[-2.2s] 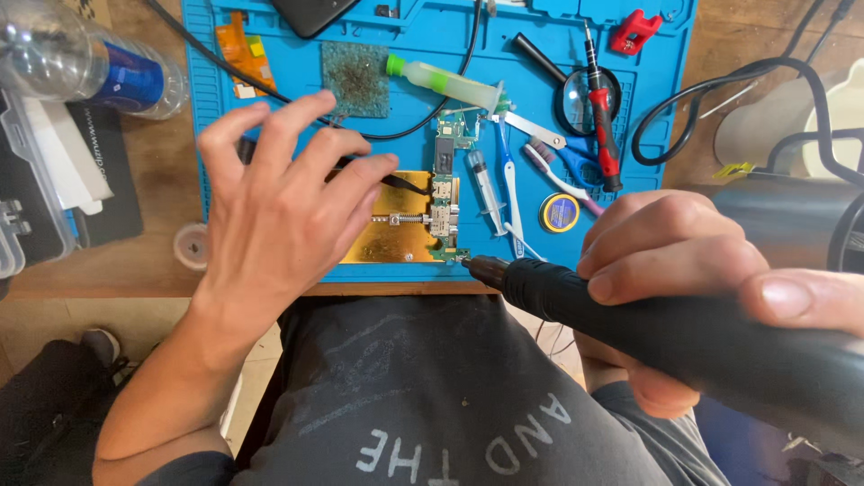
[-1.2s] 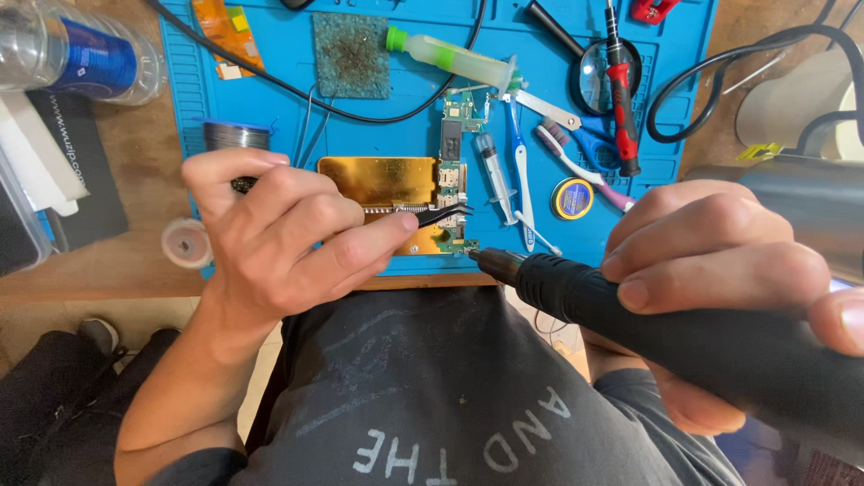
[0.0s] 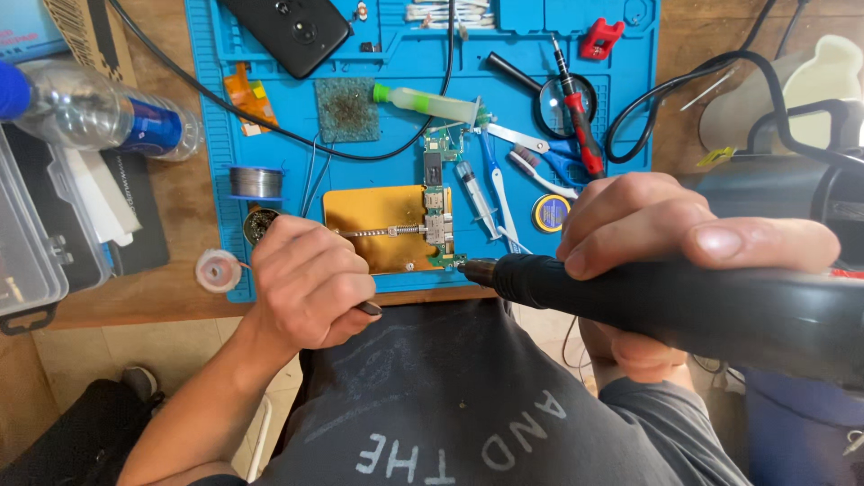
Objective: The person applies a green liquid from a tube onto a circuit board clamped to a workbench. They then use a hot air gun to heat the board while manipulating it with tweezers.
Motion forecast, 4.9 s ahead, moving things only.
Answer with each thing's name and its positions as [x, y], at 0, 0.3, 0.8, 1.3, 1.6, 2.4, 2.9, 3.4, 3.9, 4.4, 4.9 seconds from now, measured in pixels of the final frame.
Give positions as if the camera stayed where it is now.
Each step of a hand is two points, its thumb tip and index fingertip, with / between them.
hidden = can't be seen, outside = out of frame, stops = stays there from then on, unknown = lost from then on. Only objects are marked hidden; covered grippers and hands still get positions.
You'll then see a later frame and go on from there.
black hot air gun: [668, 302] [663, 278] [620, 241] [624, 265] [618, 269] [594, 271] [596, 285] [598, 282] [596, 277] stops
black curved tweezers: [337, 293] [352, 295] [344, 300] [326, 306] [332, 298] [364, 279] [388, 273] [402, 278] [410, 283] stops
left hand: [374, 317]/[369, 295] [381, 315]/[370, 294] [353, 333]/[378, 289] [350, 298]/[379, 274] [356, 287]/[381, 261] [384, 285]/[386, 264] [400, 254]/[396, 262] [421, 269]/[410, 272] [431, 271]/[421, 275] [431, 272]/[421, 276] [429, 265]/[421, 272]
right hand: [685, 353]/[707, 261] [695, 377]/[740, 234] [663, 313]/[701, 192] [648, 347]/[686, 209] [645, 357]/[669, 215] [621, 336]/[639, 225] [616, 372]/[642, 244] [619, 360]/[653, 236] [623, 355]/[649, 229] [624, 363]/[648, 231] [621, 351]/[643, 230]

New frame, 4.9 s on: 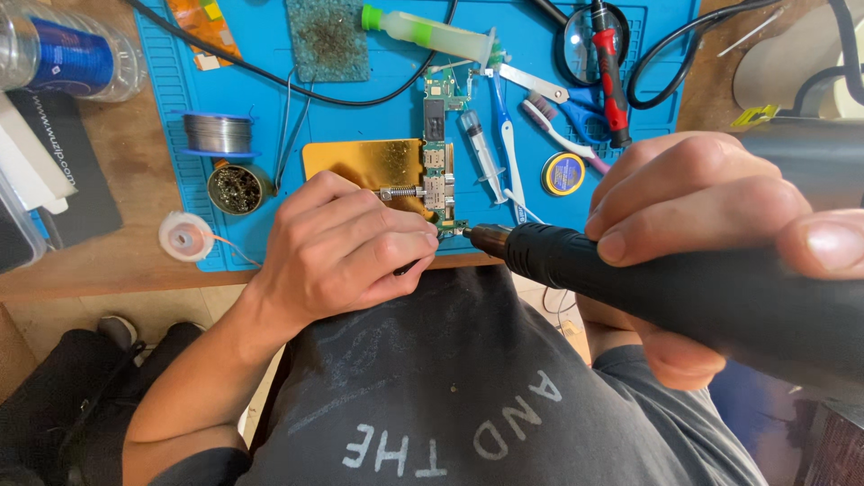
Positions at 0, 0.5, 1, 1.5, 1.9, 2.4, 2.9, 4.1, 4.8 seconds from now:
black hot air gun: [675, 286] [670, 287] [666, 284] [664, 282] [665, 282] [657, 279] [660, 276] [647, 274] [640, 272]
black curved tweezers: [416, 259] [415, 261] [423, 267] [433, 272] [424, 288] [419, 283] [404, 281] hidden [391, 274]
left hand: [436, 237]/[428, 247] [434, 238]/[427, 250] [428, 255]/[434, 259] [431, 290]/[437, 291] [416, 295]/[425, 301] [430, 290]/[428, 294] [432, 282]/[402, 271] [393, 289]/[398, 297] [410, 251]/[422, 258]
right hand: [693, 376]/[790, 254] [693, 374]/[797, 256] [703, 376]/[799, 245] [719, 377]/[800, 243] [706, 374]/[801, 244] [696, 379]/[787, 238] [695, 370]/[790, 234] [665, 353]/[749, 228] [685, 353]/[755, 222]

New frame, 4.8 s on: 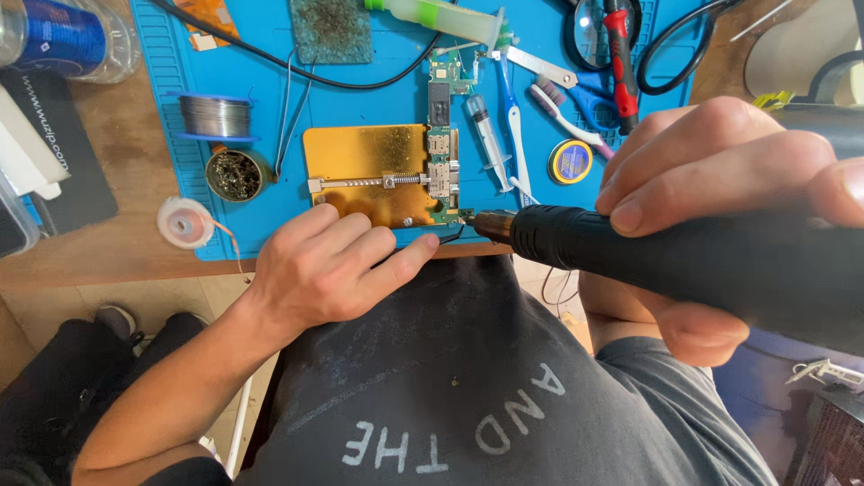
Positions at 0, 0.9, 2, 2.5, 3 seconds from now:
black hot air gun: [675, 257] [662, 259] [655, 243] [664, 204] [676, 207]
black curved tweezers: [398, 262] [399, 259] [395, 268] [328, 201] [319, 193]
small silver connector: [462, 221] [462, 221] [462, 237] [394, 162] [371, 145]
left hand: [417, 239]/[429, 246] [419, 239]/[430, 245] [410, 264]/[425, 261] [340, 196]/[356, 205] [339, 175]/[336, 196]
right hand: [718, 341]/[818, 198] [720, 345]/[813, 189] [830, 336]/[729, 214] outside/[832, 190] outside/[836, 194]

